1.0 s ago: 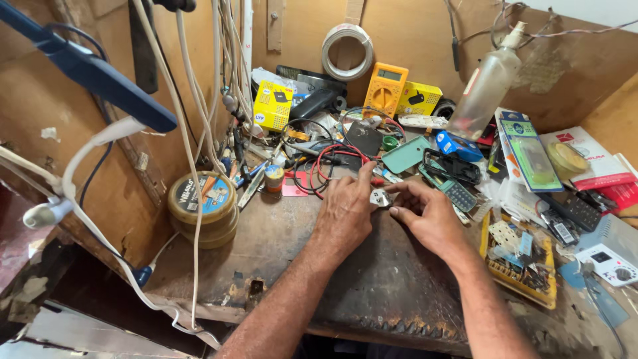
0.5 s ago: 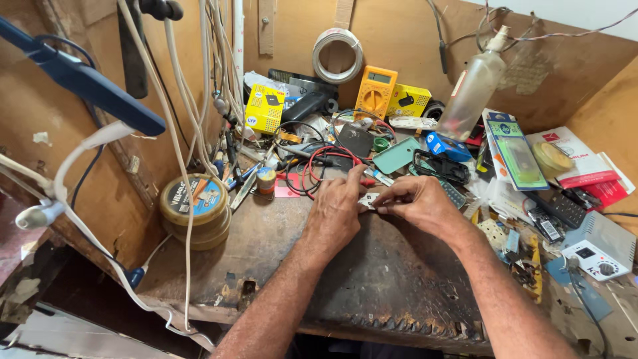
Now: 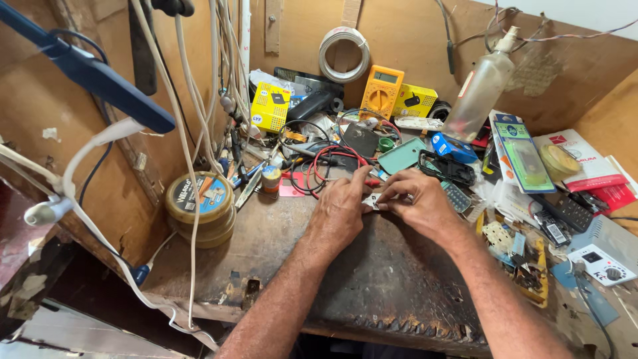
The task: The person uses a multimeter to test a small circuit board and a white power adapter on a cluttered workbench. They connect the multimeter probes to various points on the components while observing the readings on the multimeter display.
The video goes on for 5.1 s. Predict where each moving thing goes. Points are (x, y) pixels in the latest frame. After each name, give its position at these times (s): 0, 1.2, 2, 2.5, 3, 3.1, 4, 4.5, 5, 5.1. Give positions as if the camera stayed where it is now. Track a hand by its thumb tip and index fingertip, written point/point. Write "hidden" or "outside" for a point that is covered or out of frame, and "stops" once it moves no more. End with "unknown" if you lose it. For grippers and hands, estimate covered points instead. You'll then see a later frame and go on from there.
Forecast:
thin metal tweezers: hidden hidden hidden hidden hidden (419, 205) (402, 205) (404, 209) stops
left hand: (365, 208)/(370, 169) (361, 207)/(370, 173) (371, 210)/(373, 179) (376, 214)/(373, 186) (374, 214)/(372, 190) (374, 213)/(371, 191) (369, 205)/(365, 198) (368, 205)/(365, 196) (373, 209)/(368, 201) (375, 213)/(369, 201)
right hand: (385, 208)/(381, 201) (386, 199)/(386, 194) (381, 200)/(381, 195) (402, 186)/(402, 183) (416, 210)/(428, 212) (415, 210)/(427, 213) (400, 207)/(402, 200) (396, 209)/(396, 202) stops

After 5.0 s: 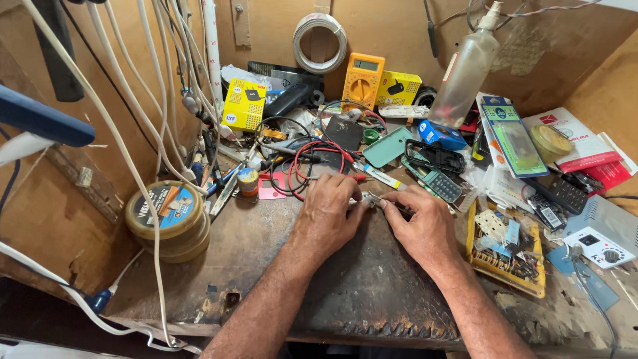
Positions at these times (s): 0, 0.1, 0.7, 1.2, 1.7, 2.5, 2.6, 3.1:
thin metal tweezers: (393, 203) (393, 204) (392, 204) (391, 206) (389, 206) (411, 196) hidden hidden
left hand: (362, 205)/(356, 196) (365, 208)/(357, 197) (361, 208)/(357, 180) (361, 209)/(356, 181) (362, 208)/(357, 180) (362, 209)/(358, 175) (364, 208)/(357, 170) (366, 205)/(360, 169)
right hand: (384, 203)/(385, 197) (384, 203)/(385, 197) (382, 204)/(384, 198) (381, 206)/(382, 198) (381, 206)/(382, 196) (401, 191)/(405, 183) (403, 189)/(405, 180) (382, 186)/(380, 184)

